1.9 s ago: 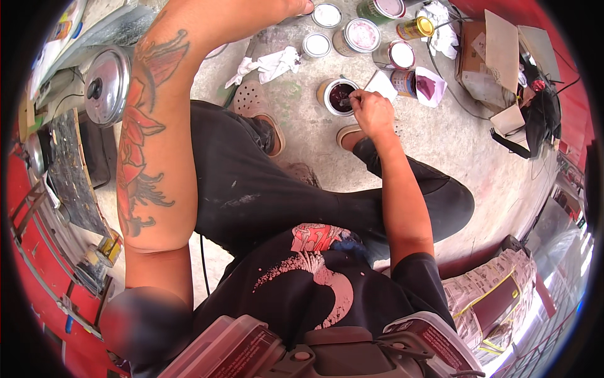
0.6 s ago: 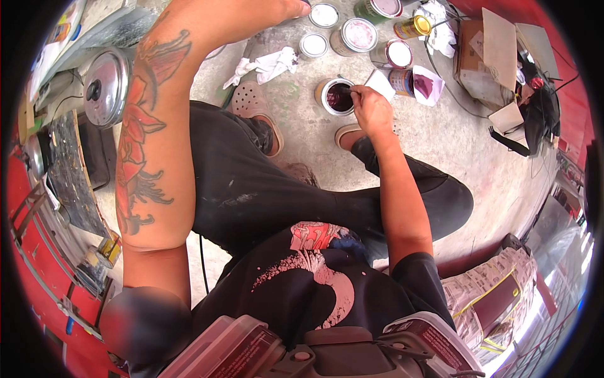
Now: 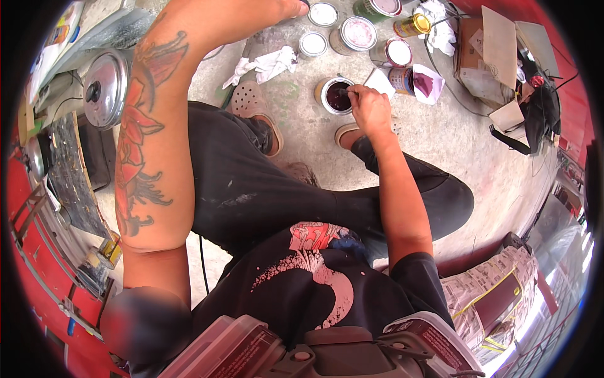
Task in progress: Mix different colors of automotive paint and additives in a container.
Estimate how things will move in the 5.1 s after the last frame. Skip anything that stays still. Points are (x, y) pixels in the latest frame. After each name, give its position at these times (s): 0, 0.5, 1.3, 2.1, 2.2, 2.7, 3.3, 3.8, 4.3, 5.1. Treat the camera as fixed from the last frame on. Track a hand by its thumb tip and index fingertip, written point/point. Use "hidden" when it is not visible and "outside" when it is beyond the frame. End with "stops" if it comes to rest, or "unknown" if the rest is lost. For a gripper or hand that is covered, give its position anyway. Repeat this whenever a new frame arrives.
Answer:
left hand: (307, 8)/outside (304, 8)/outside (305, 9)/outside (309, 8)/outside (309, 9)/outside (298, 2)/outside (289, 3)/outside (302, 2)/outside (300, 7)/outside (302, 10)/outside

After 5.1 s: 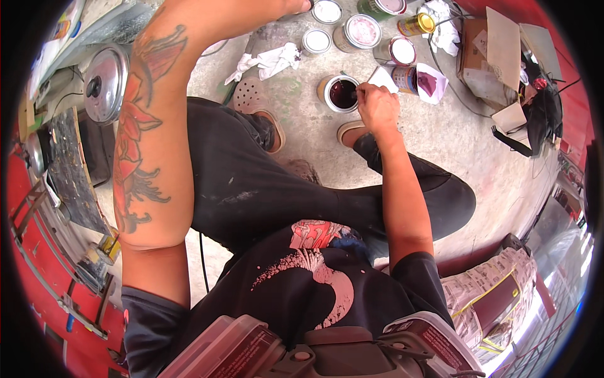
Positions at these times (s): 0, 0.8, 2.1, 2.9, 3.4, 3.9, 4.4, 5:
flat metal stirring stick: (354, 94) (353, 91) (376, 93) (349, 103) (353, 94) stops
left hand: (308, 5)/outside (296, 4)/outside (302, 10)/outside (290, 19)/outside (293, 25)/outside (291, 29)/outside (290, 32)/outside (289, 34)/outside
right hand: (358, 92)/(358, 92) (356, 93)/(356, 91) (391, 95)/(389, 92) (365, 105)/(365, 104) (380, 104)/(388, 105) (381, 97)/(386, 96) (377, 99)/(393, 96) (375, 97)/(384, 95)

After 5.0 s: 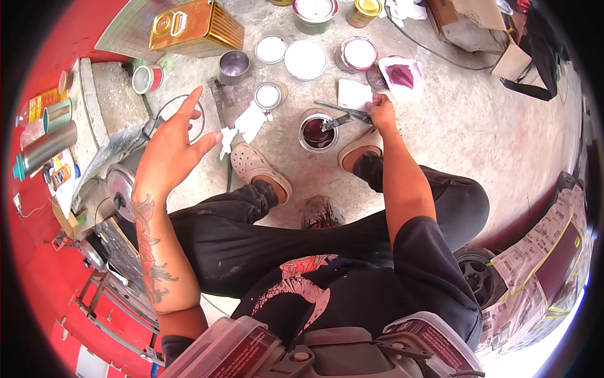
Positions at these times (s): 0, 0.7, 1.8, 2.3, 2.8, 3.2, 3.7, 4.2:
white paper cone strainer: (355, 95) (348, 96) (314, 116) (270, 201) (274, 191) (281, 190) (293, 195) (292, 184)
left hand: (218, 136)/(199, 87) (218, 138)/(199, 88) (302, 117)/(271, 54) (316, 128)/(282, 51) (320, 164)/(270, 59) (316, 155)/(276, 54) (308, 155)/(283, 53) (298, 150)/(276, 50)
right hand: (366, 104)/(374, 96) (363, 105)/(365, 101) (362, 95)/(364, 91) (352, 117)/(332, 109) (334, 120)/(319, 111) (321, 121)/(310, 115) (329, 123)/(319, 117) (318, 130)/(309, 120)

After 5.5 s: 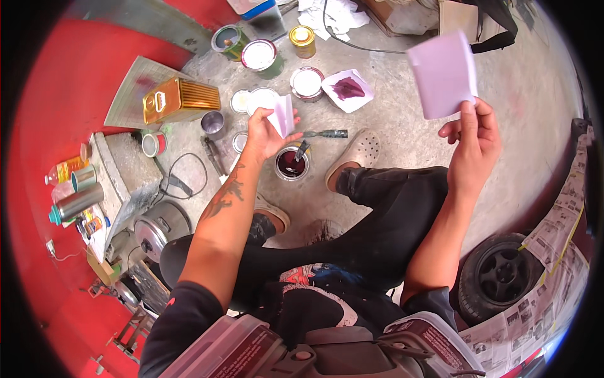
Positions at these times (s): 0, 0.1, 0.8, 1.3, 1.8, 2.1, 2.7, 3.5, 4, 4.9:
open can of dark red paint: (292, 163) (292, 163) (292, 163) (292, 163) (292, 163) (292, 161) (290, 161) (225, 168) (201, 143) (308, 107)
flat metal stirring stick: (301, 151) (301, 151) (301, 151) (301, 151) (301, 151) (312, 151) (308, 148) (274, 113) (202, 79) (363, 70)
white paper cone strainer: (444, 75) (415, 76) (301, 115) (231, 119) (222, 119) (225, 114) (206, 128) (201, 145) (234, 129) (249, 162)
folded white paper strainers: (281, 116) (289, 116) (302, 129) stops
spray gun with metal cup: (212, 137) (212, 137) (212, 137) (212, 137) (212, 137) (212, 137) (205, 156) (187, 206) (208, 176) (218, 143)
left hand: (270, 108)/(288, 98) (279, 104)/(290, 97) (267, 123)/(267, 122) (203, 126)/(202, 133) (207, 121)/(204, 119) (210, 122)/(211, 117) (198, 132)/(196, 126) (182, 154)/(183, 142) (200, 130)/(206, 128) (235, 171)/(234, 168)
right hand: (466, 102)/(460, 96) (451, 100)/(446, 95) (332, 135)/(331, 124) (278, 163)/(271, 153) (318, 192)/(316, 165) (311, 188)/(304, 148) (303, 185)/(299, 142) (258, 176)/(234, 111) (244, 152)/(178, 108) (333, 131)/(367, 55)

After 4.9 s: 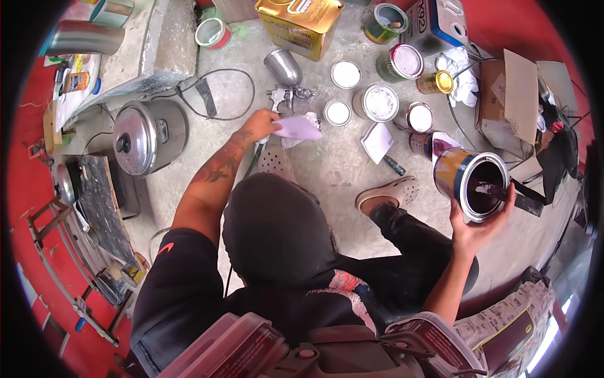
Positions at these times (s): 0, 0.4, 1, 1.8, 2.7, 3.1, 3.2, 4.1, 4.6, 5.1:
open can of dark red paint: (472, 181) (457, 169) (444, 163) (438, 158) (388, 109) (376, 82) (386, 79) (437, 117) stops
flat metal stirring stick: (512, 197) (498, 178) (486, 170) (478, 168) (436, 96) (402, 17) (407, 7) (435, 29) (438, 42) hidden
white paper cone strainer: (297, 128) (311, 141) (311, 141) (311, 148) (313, 86) (321, 74) (328, 71) (366, 91) stops
spray gun with metal cup: (286, 89) (284, 91) (292, 97) (296, 99) (278, 104) (278, 98) (281, 93) (304, 109) stops
left hand: (278, 126)/(276, 122) (279, 108)/(264, 96) (271, 115)/(265, 110) (294, 132)/(287, 131) (288, 80)/(286, 82) (290, 70)/(284, 70) (296, 67)/(287, 67) (330, 83)/(318, 79) (332, 84)/(320, 77) (330, 82)/(321, 71)
right hand: (455, 199)/(513, 184) (438, 192)/(499, 171) (429, 190)/(487, 161) (415, 189)/(477, 155) (378, 145)/(410, 87) (387, 114)/(379, 34) (402, 113)/(391, 29) (449, 141)/(445, 74) (449, 140)/(447, 79) (447, 134)/(445, 75)

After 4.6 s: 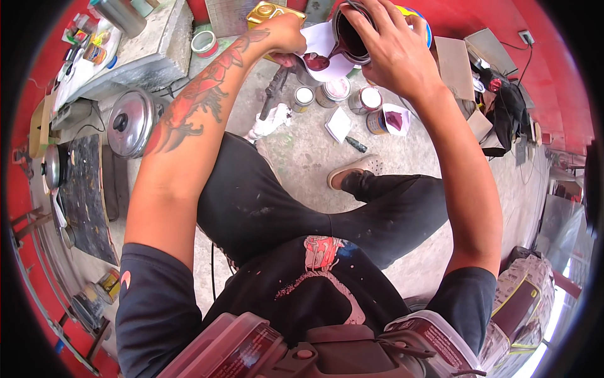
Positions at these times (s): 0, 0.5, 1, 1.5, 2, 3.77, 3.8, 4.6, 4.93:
open can of dark red paint: (357, 34) (356, 34) (355, 34) (354, 34) (353, 35) (350, 32) (349, 32) (356, 30) (372, 45)
flat metal stirring stick: (353, 6) hidden hidden hidden hidden hidden hidden (381, 14) (408, 31)
left hand: (301, 50)/(293, 49) (300, 50)/(294, 47) (299, 50)/(293, 48) (299, 50)/(293, 48) (299, 50)/(293, 48) (301, 45)/(307, 39) (300, 45)/(305, 39) (297, 46)/(300, 32) (294, 49)/(290, 47)
right hand: (370, 47)/(354, 11) (368, 44)/(353, 10) (367, 44)/(351, 10) (365, 41)/(350, 11) (364, 42)/(349, 11) (361, 38)/(345, 8) (362, 38)/(345, 9) (362, 54)/(363, 4) (361, 67)/(391, 22)

